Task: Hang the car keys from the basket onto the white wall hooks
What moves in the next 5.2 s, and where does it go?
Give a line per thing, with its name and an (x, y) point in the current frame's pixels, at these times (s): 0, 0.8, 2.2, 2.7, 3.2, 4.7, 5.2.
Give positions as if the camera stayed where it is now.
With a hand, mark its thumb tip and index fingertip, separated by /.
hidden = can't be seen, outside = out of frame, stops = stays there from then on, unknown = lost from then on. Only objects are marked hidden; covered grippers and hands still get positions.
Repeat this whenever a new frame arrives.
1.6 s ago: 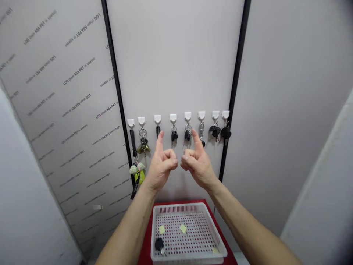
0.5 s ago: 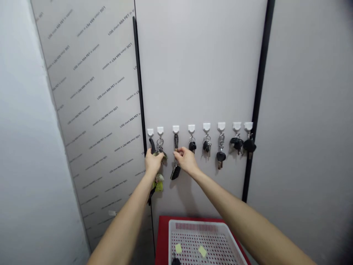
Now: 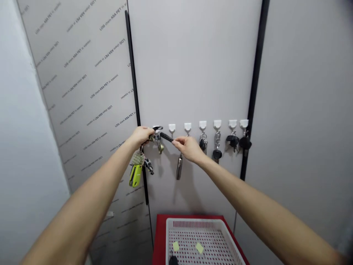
black strap keychain with green charms: (138, 163) (142, 143) (198, 248) stops
key bunch with brass charms: (158, 141) (153, 130) (195, 242) stops
black car fob with leather strap: (178, 156) (170, 160) outside stops
pair of black-headed keys: (189, 145) (189, 145) (192, 128) (192, 139) (191, 121) (201, 188) (202, 240)
ring of black and silver keys: (204, 143) (204, 143) (207, 136) (202, 179) hidden hidden hidden
black key with metal clip: (217, 150) (217, 150) (217, 150) (217, 150) (222, 148) (217, 138) (221, 126)
left hand: (154, 133)/(152, 134) (148, 119)/(146, 119) (194, 128)/(193, 133) (191, 137)/(190, 140) (191, 119)/(191, 121) (201, 185)/(203, 188) (197, 246)/(205, 249)
right hand: (174, 142)/(173, 146) (165, 151)/(164, 152) (212, 131)/(209, 133) (205, 172)/(201, 174) (222, 163)/(218, 159) (214, 130)/(215, 135) (216, 122)/(220, 125)

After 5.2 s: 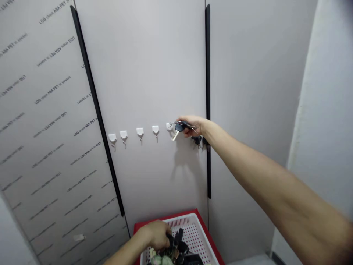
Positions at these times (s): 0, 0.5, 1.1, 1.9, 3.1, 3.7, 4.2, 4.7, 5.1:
black strap keychain with green charms: (159, 259) (159, 259) (159, 259) (159, 259) (159, 259) (159, 259) (159, 259) outside (159, 238)
black key with metal clip: (181, 127) (166, 166) hidden hidden hidden hidden hidden hidden hidden
bunch of black car keys: (196, 141) (196, 141) (196, 141) (211, 132) hidden hidden hidden hidden hidden
bunch of large black-headed keys: (206, 144) (206, 144) (208, 138) (214, 134) hidden hidden hidden hidden hidden
right hand: (176, 124)/(179, 127) (160, 156)/(167, 162) (205, 139)/(208, 134) (208, 129)/(201, 129) (163, 161)/(162, 170) (165, 164)/(169, 187) (165, 168)/(168, 190) outside (165, 237)/(164, 241)

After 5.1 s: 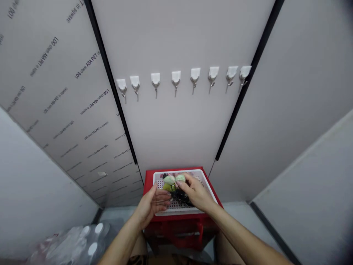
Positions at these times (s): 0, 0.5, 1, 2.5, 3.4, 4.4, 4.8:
black strap keychain with green charms: (173, 182) (171, 191) (165, 180) (137, 142) (131, 137) stops
black car fob with leather strap: hidden hidden hidden hidden hidden (199, 170) (169, 174)
left hand: (157, 183)/(166, 193) (157, 168)/(158, 167) (160, 140)/(160, 138) (130, 118)/(132, 118) (170, 193)/(176, 190) (184, 190)/(187, 193) (170, 163)/(173, 165)
right hand: (179, 182)/(178, 184) (180, 191)/(178, 193) (158, 157)/(156, 159) (119, 109)/(128, 113) (192, 188)/(186, 189) (200, 168)/(198, 165) (180, 174)/(178, 171)

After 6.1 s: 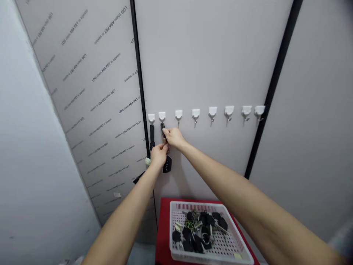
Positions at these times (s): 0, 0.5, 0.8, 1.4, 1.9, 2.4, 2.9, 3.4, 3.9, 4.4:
key bunch with brass charms: (191, 221) (191, 221) (191, 221) (201, 221) (198, 207) (189, 196) (189, 173) (180, 131) (177, 138) (177, 138)
left hand: (167, 144)/(169, 148) (185, 211)/(188, 203) (191, 223)/(191, 220) (191, 223)/(194, 222) (189, 196)/(191, 192) (185, 181)/(186, 177) (172, 167)/(173, 164) (179, 135)/(181, 125) (185, 173)/(186, 162) (201, 236)/(201, 230)
right hand: (163, 130)/(163, 139) (197, 213)/(193, 212) (204, 230)/(202, 229) (211, 216)/(210, 219) (207, 210)/(208, 215) (193, 205)/(187, 201) (189, 164)/(190, 170) (180, 120)/(179, 126) (193, 162)/(189, 161) (216, 224)/(212, 217)

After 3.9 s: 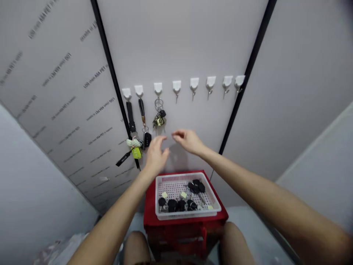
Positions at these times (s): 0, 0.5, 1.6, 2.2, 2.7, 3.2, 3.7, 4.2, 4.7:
pair of black-headed keys: (199, 186) (199, 186) (199, 186) (199, 186) (199, 186) (195, 190) (196, 186) (196, 181) (192, 135)
black key with metal clip: hidden (192, 187) (176, 177) (176, 118) stops
left hand: (167, 150)/(168, 140) (183, 201)/(183, 196) (178, 167)/(175, 157) (177, 120)/(177, 110) (175, 140)/(175, 130) (189, 202)/(190, 193) (194, 199)/(195, 190) (189, 189)/(185, 173) (187, 137)/(189, 133)
right hand: (175, 139)/(171, 139) (195, 190)/(193, 185) (180, 176)/(178, 175) (175, 103)/(175, 110) (187, 126)/(184, 125) (198, 194)/(197, 192) (196, 190)/(193, 189) (193, 179)/(192, 181) (197, 128)/(195, 132)

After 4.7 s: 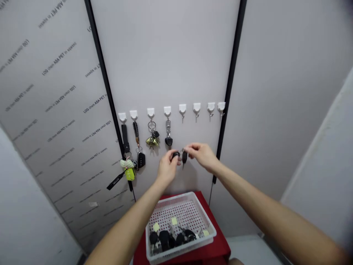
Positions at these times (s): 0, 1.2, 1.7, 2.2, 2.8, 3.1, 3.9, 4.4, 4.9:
pair of black-headed keys: (181, 156) (182, 128) stops
ring of black and silver keys: (188, 236) (180, 232) (183, 206) (187, 194) (199, 141) (197, 123) (197, 127) stops
left hand: (177, 158)/(179, 153) (177, 242)/(180, 234) (183, 216)/(184, 205) (183, 195)/(184, 194) (196, 147)/(195, 135) (203, 145)/(201, 129) (168, 241)/(169, 230) (167, 224)/(169, 224) (171, 212)/(172, 213)
right hand: (185, 149)/(184, 152) (187, 242)/(183, 234) (184, 200)/(186, 203) (186, 189)/(187, 193) (202, 132)/(203, 138) (201, 115)/(201, 119) (177, 242)/(175, 240) (185, 234)/(177, 227) (179, 216)/(178, 217)

